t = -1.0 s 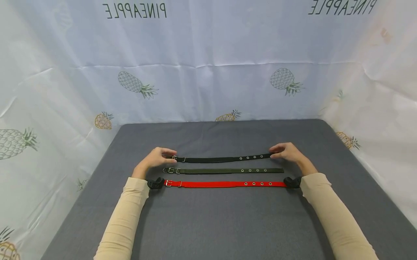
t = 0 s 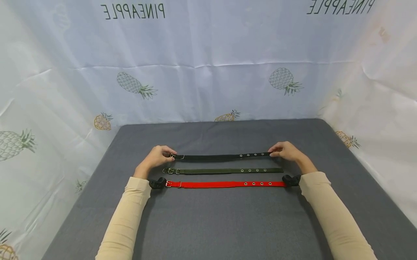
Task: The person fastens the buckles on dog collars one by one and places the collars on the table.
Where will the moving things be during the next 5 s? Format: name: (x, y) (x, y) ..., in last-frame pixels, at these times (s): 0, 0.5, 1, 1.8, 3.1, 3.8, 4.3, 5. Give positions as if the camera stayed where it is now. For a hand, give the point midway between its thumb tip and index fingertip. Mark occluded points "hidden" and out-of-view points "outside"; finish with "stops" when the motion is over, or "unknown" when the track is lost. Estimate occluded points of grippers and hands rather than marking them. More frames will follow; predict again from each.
black dog collar: (223, 157) (222, 152) (222, 143) (222, 147) (222, 171) (225, 171) (225, 179) (229, 181)
left hand: (173, 158) (171, 154) (170, 149) (170, 147) (190, 151) (207, 147) (214, 149) (219, 151)
right hand: (271, 155) (272, 150) (276, 145) (276, 141) (250, 144) (228, 149) (223, 153) (230, 155)

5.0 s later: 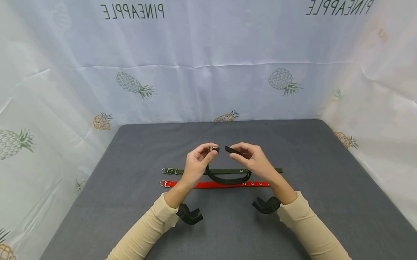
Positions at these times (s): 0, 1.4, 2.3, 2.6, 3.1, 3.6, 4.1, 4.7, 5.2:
black dog collar: (228, 181) (224, 166) (223, 167) (222, 171) (227, 170) (227, 171) (225, 171) stops
left hand: (218, 150) (223, 161) (224, 162) (224, 158) (223, 155) (222, 155) stops
right hand: (230, 155) (229, 162) (224, 162) (222, 162) (227, 156) (227, 158) (225, 157) (224, 153) (221, 153)

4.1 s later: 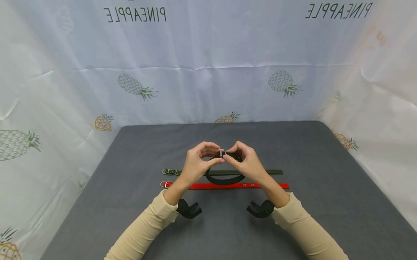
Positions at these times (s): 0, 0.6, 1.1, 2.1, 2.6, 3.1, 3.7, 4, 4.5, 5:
left hand: (222, 156) (221, 154) (220, 154) (216, 152) (206, 146) (206, 145) (204, 144) (211, 149) (218, 155) (218, 158)

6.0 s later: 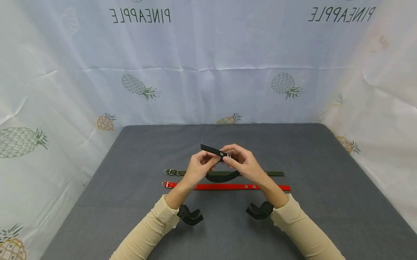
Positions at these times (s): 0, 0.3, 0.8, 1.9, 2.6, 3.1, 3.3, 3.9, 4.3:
right hand: (222, 156) (222, 156) (222, 159) (226, 160) (227, 156) (230, 154) (231, 153) (227, 155) (228, 158)

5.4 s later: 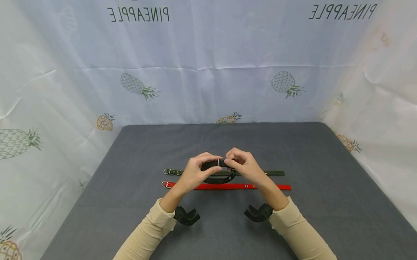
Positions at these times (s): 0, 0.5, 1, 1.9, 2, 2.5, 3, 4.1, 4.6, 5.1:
black dog collar: (219, 171) (219, 171) (219, 172) (220, 171) (220, 171) (221, 172) (217, 167) (219, 161) (231, 152) (240, 147)
left hand: (222, 166) (222, 165) (222, 166) (222, 165) (222, 165) (221, 167) (216, 160) (208, 156) (201, 155) (198, 157)
right hand: (227, 166) (224, 162) (224, 167) (230, 166) (229, 167) (228, 170) (229, 162) (233, 161) (244, 153) (251, 149)

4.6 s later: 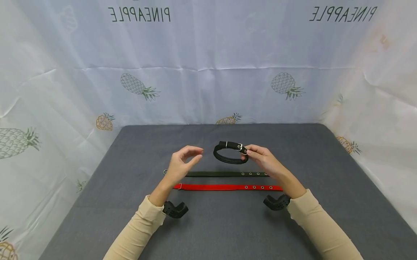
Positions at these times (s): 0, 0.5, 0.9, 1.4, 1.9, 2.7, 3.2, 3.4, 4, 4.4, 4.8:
black dog collar: (231, 152) (240, 148) (246, 144) (252, 141) (256, 142) (255, 144) (255, 145) stops
left hand: (201, 156) (198, 157) (196, 158) (194, 158) (195, 158) (195, 159) (195, 159) (195, 159) (193, 159) (190, 158) (183, 160)
right hand: (244, 154) (251, 150) (255, 146) (261, 147) (264, 147) (261, 152) (259, 155) (259, 157) (259, 156) (261, 155) (266, 159)

